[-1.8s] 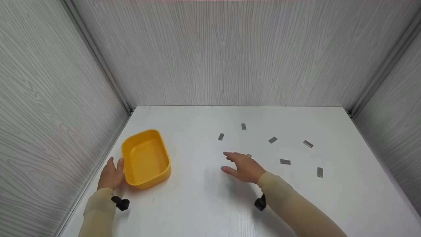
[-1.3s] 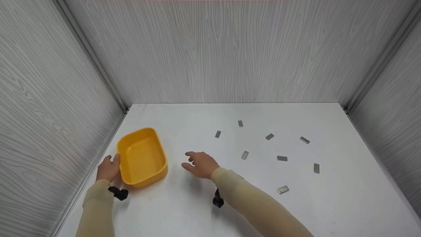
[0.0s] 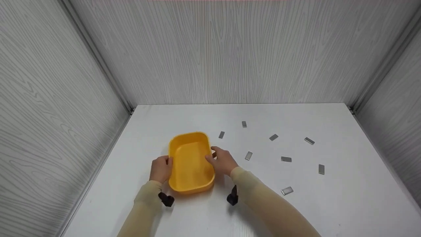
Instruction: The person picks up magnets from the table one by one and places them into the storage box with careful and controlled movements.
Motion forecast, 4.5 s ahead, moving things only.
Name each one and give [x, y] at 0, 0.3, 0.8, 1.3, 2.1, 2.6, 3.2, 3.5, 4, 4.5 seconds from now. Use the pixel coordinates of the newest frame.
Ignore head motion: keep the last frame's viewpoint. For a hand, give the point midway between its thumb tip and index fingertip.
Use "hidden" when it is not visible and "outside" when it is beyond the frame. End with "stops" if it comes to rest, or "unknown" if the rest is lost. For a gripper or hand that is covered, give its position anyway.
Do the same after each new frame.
yellow plastic storage box: [191, 163] [203, 167] [213, 174] [216, 177] stops
left hand: [170, 157] [181, 160] [186, 172] [190, 178] [192, 181] [192, 180] [192, 179] [193, 178] [186, 170] [184, 155]
right hand: [205, 149] [217, 148] [224, 151] [228, 154] [228, 154] [227, 153] [226, 153] [226, 153] [235, 151] [274, 156]

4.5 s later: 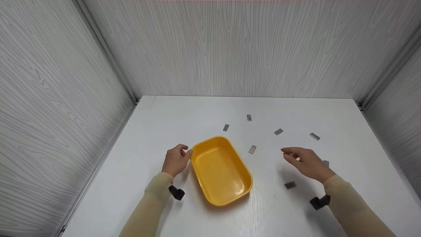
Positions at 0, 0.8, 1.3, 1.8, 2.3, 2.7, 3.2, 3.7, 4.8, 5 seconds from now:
small rectangular silver magnet: [290, 185] [289, 185] [288, 185] [285, 182] [286, 181] [285, 180] [286, 178] [287, 178] [274, 161] [263, 157]
right hand: [279, 151] [286, 178] [285, 182] [283, 179] [283, 180] [283, 178] [282, 177] [283, 177] [268, 160] [257, 156]

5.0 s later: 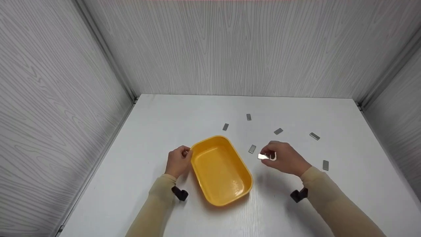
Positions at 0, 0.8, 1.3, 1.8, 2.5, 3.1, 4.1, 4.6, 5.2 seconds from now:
small rectangular silver magnet: [263, 157] [224, 146] [209, 155] [205, 159] [208, 154] [210, 153] [213, 151] stops
right hand: [258, 156] [219, 145] [205, 151] [201, 156] [205, 151] [208, 150] [212, 147] [211, 146] [210, 139]

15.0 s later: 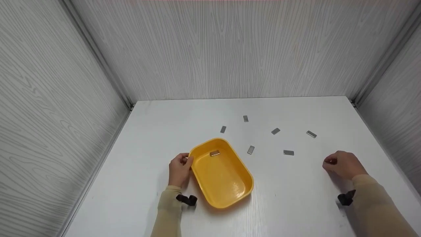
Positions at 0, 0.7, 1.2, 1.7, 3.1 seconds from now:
small rectangular silver magnet: [328, 162] [328, 162] [326, 158] [313, 154] hidden
right hand: [321, 160] [322, 161] [320, 157] [307, 153] unknown

